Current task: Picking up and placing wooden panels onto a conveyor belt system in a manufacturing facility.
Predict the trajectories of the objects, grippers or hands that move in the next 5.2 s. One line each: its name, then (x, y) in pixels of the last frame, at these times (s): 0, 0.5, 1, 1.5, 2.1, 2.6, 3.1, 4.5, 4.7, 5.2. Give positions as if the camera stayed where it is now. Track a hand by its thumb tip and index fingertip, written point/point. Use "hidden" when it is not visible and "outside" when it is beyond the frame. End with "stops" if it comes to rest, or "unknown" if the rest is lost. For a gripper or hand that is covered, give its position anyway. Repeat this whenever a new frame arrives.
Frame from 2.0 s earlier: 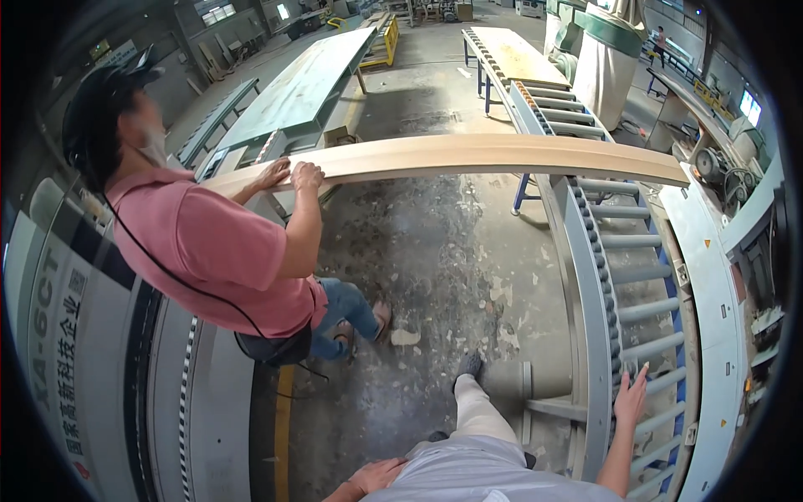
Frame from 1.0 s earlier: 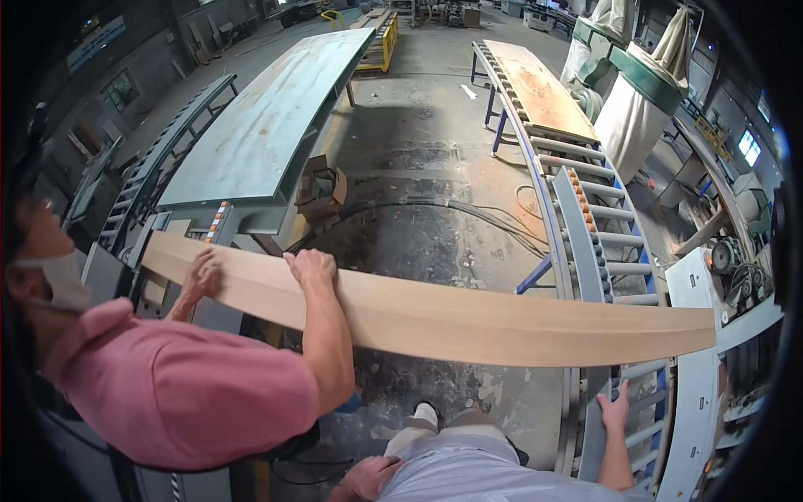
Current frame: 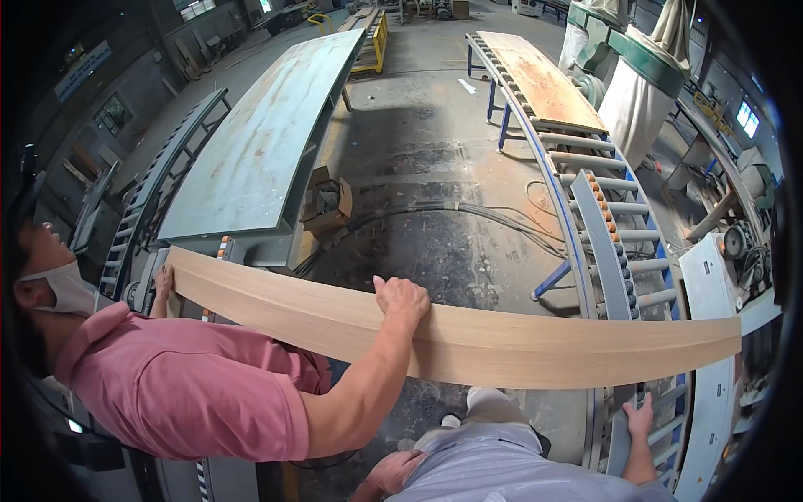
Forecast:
left hand: (424, 458)/(423, 450) (422, 462)/(422, 453) (421, 464)/(420, 454) (421, 463)/(420, 456) (412, 471)/(419, 457) (412, 468)/(418, 455) (416, 463)/(419, 453) (414, 367)/(423, 366) (446, 391)/(453, 384) (470, 396)/(481, 384)

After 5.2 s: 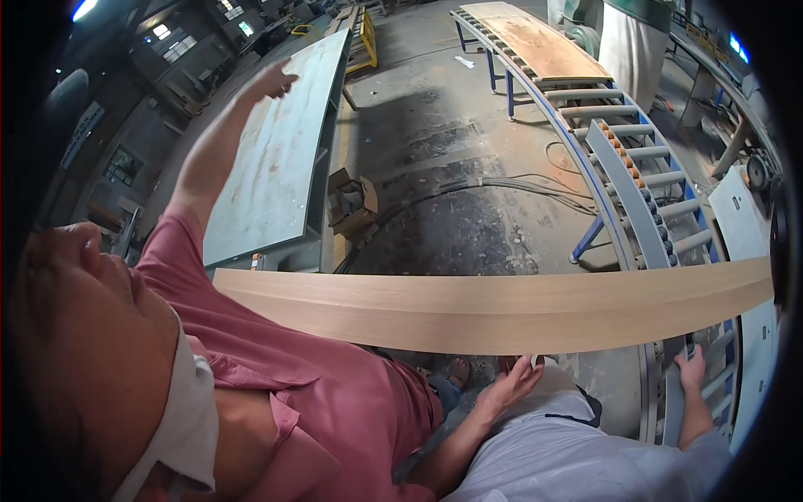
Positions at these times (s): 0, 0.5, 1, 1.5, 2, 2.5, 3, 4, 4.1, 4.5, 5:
long narrow wooden board: (483, 315) (483, 315) (483, 315) (483, 315) (483, 315) (483, 315) (483, 315) (483, 315) (483, 315) (590, 310) (580, 315)
left hand: (518, 371)/(527, 358) (533, 354)/(553, 345) (529, 345)/(555, 343) (438, 168)/(467, 149) (429, 109)/(447, 84) (420, 93)/(432, 67) (536, 352)/(550, 343) (517, 344)/(541, 349) (534, 440)/(550, 407) (544, 423)/(523, 405) (573, 396)/(558, 379)
right hand: (680, 361)/(696, 344) (679, 362)/(697, 344) (678, 361)/(697, 344) (678, 362)/(696, 345) (678, 363)/(694, 347) (677, 359)/(695, 344) (678, 362)/(696, 345) (721, 346)/(701, 348) (734, 333)/(716, 330) (739, 303)/(729, 296) (738, 302)/(729, 296)

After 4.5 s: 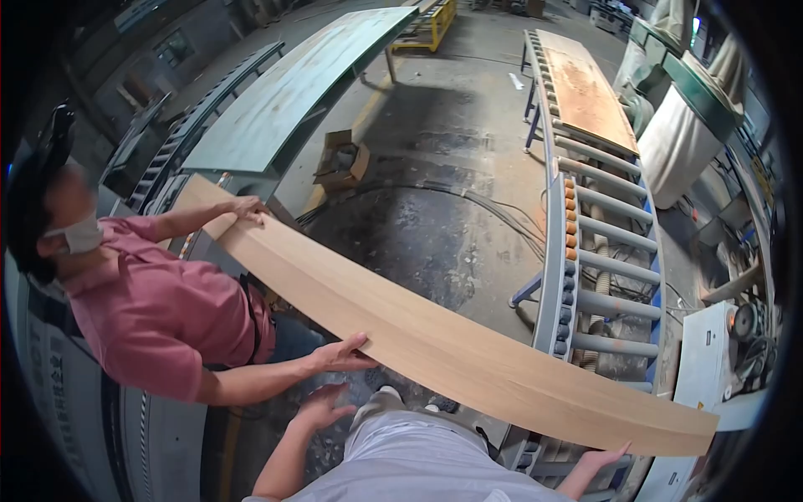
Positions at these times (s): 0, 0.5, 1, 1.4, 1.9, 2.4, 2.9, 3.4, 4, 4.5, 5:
long narrow wooden board: (408, 334) (398, 333) (430, 311) (477, 238) (412, 133) outside hidden hidden hidden hidden hidden
left hand: (353, 416)/(347, 390) (387, 409)/(384, 386) (385, 413)/(378, 393) (432, 303)/(443, 300) (393, 310)/(393, 299) (400, 253)/(394, 248) (400, 224)/(395, 226) (424, 173)/(420, 179) (463, 82)/(459, 86) (463, 68)/(462, 73) (471, 29)/(468, 32)
right hand: (633, 440)/(628, 425) (633, 437)/(628, 424) (682, 389)/(675, 372) (706, 251)/(693, 235) (584, 103)/(571, 103) (451, 50)/(442, 54) (501, 131)/(498, 136) (516, 113)/(514, 118) (529, 130)/(529, 134) (533, 60)/(533, 63) (522, 55)/(521, 57)

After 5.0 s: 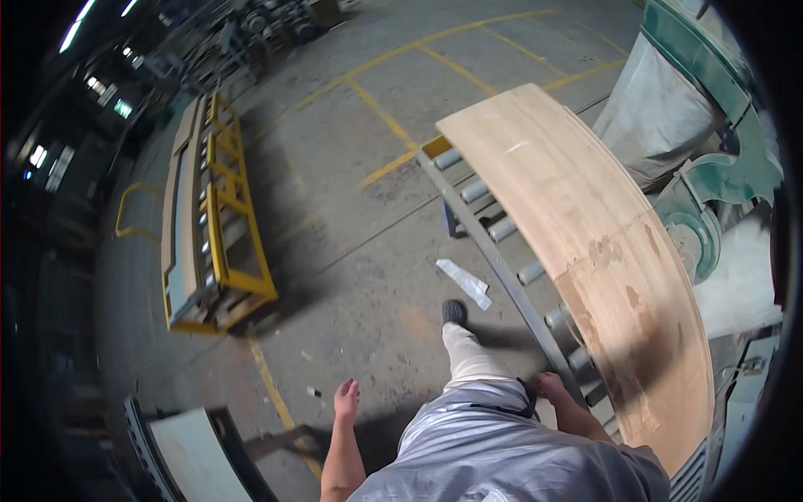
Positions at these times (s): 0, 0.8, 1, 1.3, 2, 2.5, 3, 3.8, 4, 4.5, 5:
wide stained plywood panel: (602, 257) (602, 257) (602, 257) (602, 257) (601, 207) (601, 211) (613, 175) (614, 128) (610, 130) (608, 136) (607, 129)
left hand: (357, 382)/(354, 379) (293, 227)/(293, 230) (312, 105)/(313, 108) (399, 55)/(402, 58) (522, 88)/(530, 88) (546, 102)/(544, 101) (531, 99)/(530, 93) (527, 97)/(515, 100) stops
right hand: (536, 373)/(534, 379) (431, 161)/(430, 167) (430, 155)/(427, 161) (431, 146)/(425, 153) (444, 154)/(433, 158) (449, 130)/(436, 137) (436, 78)/(420, 77) (487, 30)/(471, 29) (489, 32)/(472, 32) (491, 35)/(481, 42) (494, 23)/(491, 33)

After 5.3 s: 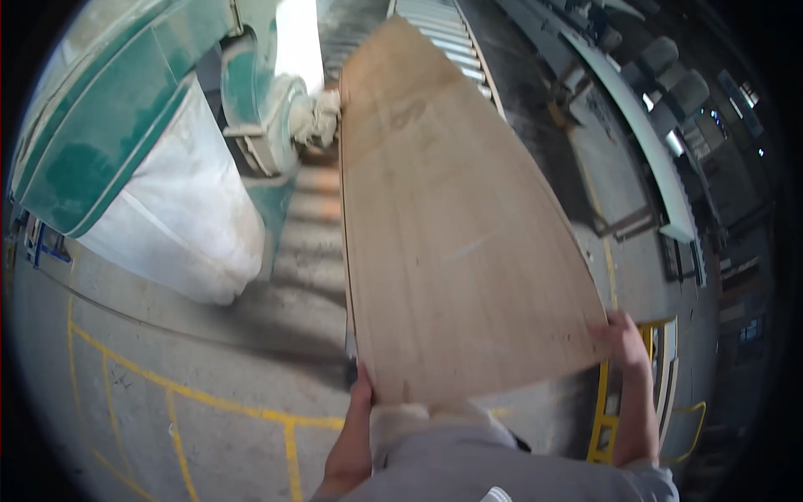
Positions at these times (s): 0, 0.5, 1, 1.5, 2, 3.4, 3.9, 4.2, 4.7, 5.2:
wide stained plywood panel: (433, 188) (456, 185) (464, 153) (491, 151) (473, 160) (413, 178) (435, 153) (419, 151) (408, 155) (408, 155)
left hand: (360, 371)/(371, 383) (373, 361)/(383, 374) (418, 344)/(431, 355) (440, 333)/(450, 343) (411, 340)/(420, 346) (395, 364)/(386, 352) (464, 329)/(444, 317) (406, 333)/(397, 327) (474, 362)/(463, 358) (508, 388)/(503, 389)
right hand: (598, 333)/(592, 333) (636, 287)/(631, 265) (664, 218)/(665, 205) (679, 183)/(678, 161) (653, 184)/(638, 158) (506, 309)/(513, 303) (555, 369)/(544, 364) (589, 376)/(584, 378) (603, 377)/(600, 380) (603, 323)/(603, 327)

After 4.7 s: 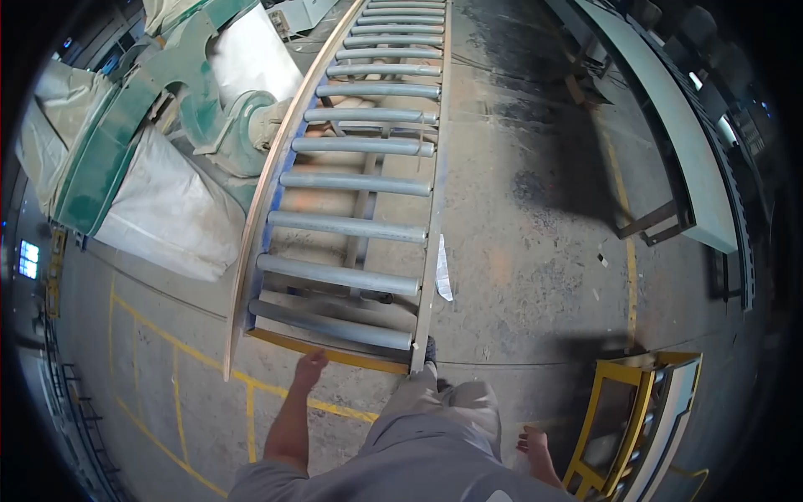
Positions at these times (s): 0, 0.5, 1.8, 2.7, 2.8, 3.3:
wide stained plywood panel: (270, 169) (270, 169) (295, 108) (299, 99) (301, 97) (296, 103)
left hand: (323, 360)/(321, 353) (362, 399)/(362, 398) (253, 178)/(272, 184) (265, 188)/(269, 187) (266, 186)/(270, 184) (278, 165)/(289, 168)
right hand: (526, 426)/(524, 428) (552, 353)/(552, 357) (360, 31)/(369, 48) (330, 36)/(332, 39) (331, 36)/(334, 39) (333, 29)/(338, 41)

